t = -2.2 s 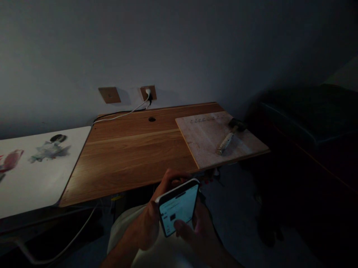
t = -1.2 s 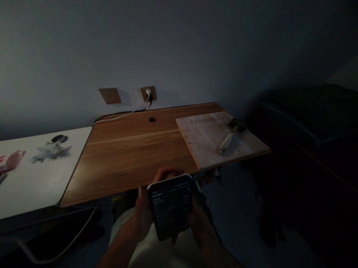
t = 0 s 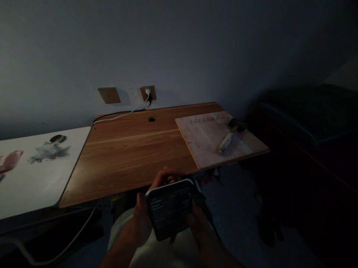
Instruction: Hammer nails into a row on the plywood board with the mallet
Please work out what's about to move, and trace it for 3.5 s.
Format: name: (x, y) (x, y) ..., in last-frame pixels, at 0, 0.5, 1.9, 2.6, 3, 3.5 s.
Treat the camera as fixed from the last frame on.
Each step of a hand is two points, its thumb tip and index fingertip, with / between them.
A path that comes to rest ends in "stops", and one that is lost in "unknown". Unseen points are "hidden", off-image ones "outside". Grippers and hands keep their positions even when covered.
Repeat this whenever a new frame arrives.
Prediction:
right hand: (188, 213)/(167, 201) (180, 220)/(172, 199) (165, 230)/(162, 208) (166, 233)/(167, 204) (166, 233)/(165, 206) (164, 232)/(165, 203)

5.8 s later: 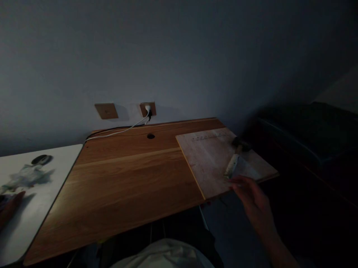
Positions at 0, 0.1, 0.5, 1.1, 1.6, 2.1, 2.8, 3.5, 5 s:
plywood board: (220, 159) (220, 159) (219, 160) (190, 172) (153, 186) stops
bunch of small nails: (208, 138) (208, 138) (208, 138) (208, 138) (208, 138) (208, 138) (163, 151) (161, 149) (156, 150)
right hand: (234, 184)/(233, 181) (242, 171)/(242, 168) (248, 154)/(252, 151) (221, 166)/(228, 158) (201, 183)/(206, 167) (180, 142)/(179, 142) (169, 151)/(168, 146) (166, 152)/(166, 147) (156, 149)/(152, 152)

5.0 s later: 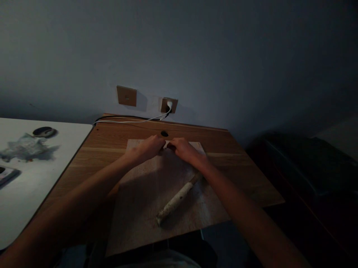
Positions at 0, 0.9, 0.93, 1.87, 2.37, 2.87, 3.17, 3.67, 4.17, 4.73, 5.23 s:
plywood board: (167, 188) (167, 188) (167, 188) (167, 188) (167, 188) (167, 188) (167, 188) (167, 188) (167, 188) (149, 183) (116, 187)
bunch of small nails: (166, 148) (157, 140) (157, 140) (157, 139) hidden hidden hidden hidden (195, 190) stops
left hand: (158, 149)/(160, 153) (160, 131)/(160, 136) (160, 130)/(160, 136) (158, 131)/(159, 134) unknown
right hand: (171, 148)/(166, 150) (158, 153)/(158, 147) (158, 154)/(158, 147) (166, 149)/(162, 154) (159, 141)/(153, 141) (173, 140)/(165, 138) (201, 164)/(195, 162) (223, 189)/(217, 184) (221, 192)/(218, 184) (202, 197)/(198, 187) (173, 203)/(169, 188)

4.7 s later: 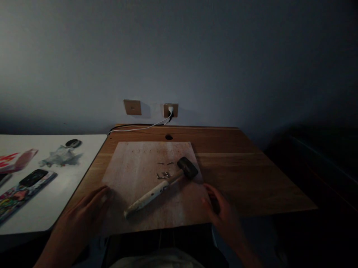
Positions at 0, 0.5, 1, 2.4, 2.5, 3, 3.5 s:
plywood board: (153, 183) (124, 186) (162, 193) (178, 194) stops
rubber mallet: (165, 185) (165, 185) (165, 185) (222, 218) (222, 218) (226, 216) (228, 213)
right hand: (204, 198)/(202, 188) (175, 202)/(172, 188) (217, 194)/(216, 187) (217, 214)/(210, 195) (219, 217)/(217, 191) (224, 215)/(218, 197) (226, 210)/(218, 198)

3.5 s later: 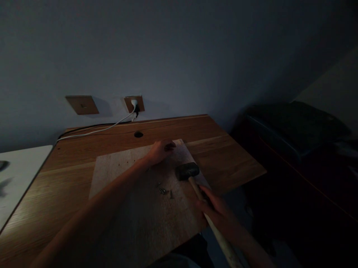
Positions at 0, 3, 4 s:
rubber mallet: (201, 201) (196, 172) (199, 179)
left hand: (170, 151)/(175, 148) (167, 154)/(172, 144) (163, 151)/(167, 151)
right hand: (198, 200)/(192, 189) (190, 172)/(190, 157) (192, 177)/(193, 163)

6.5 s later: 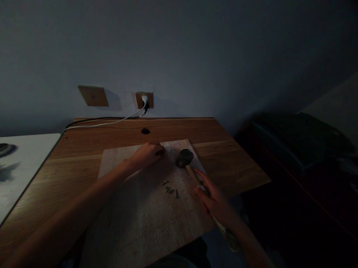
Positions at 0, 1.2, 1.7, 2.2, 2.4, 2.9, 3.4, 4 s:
rubber mallet: (201, 188) (184, 173) (194, 179) (199, 193) (198, 193) (199, 193) (192, 187) (177, 175)
left hand: (158, 155)/(164, 155) (160, 154)/(166, 146) (162, 175)/(161, 174) (159, 176)/(165, 179) (154, 159)/(159, 159) (150, 156)/(155, 155) (154, 154)/(159, 153) (151, 156)/(158, 146)
right hand: (195, 186)/(192, 171) (179, 174)/(176, 159) (187, 178)/(185, 162) (194, 189)/(189, 172) (193, 191)/(189, 174) (193, 191)/(190, 174) (185, 186)/(182, 169) (170, 176)/(168, 159)

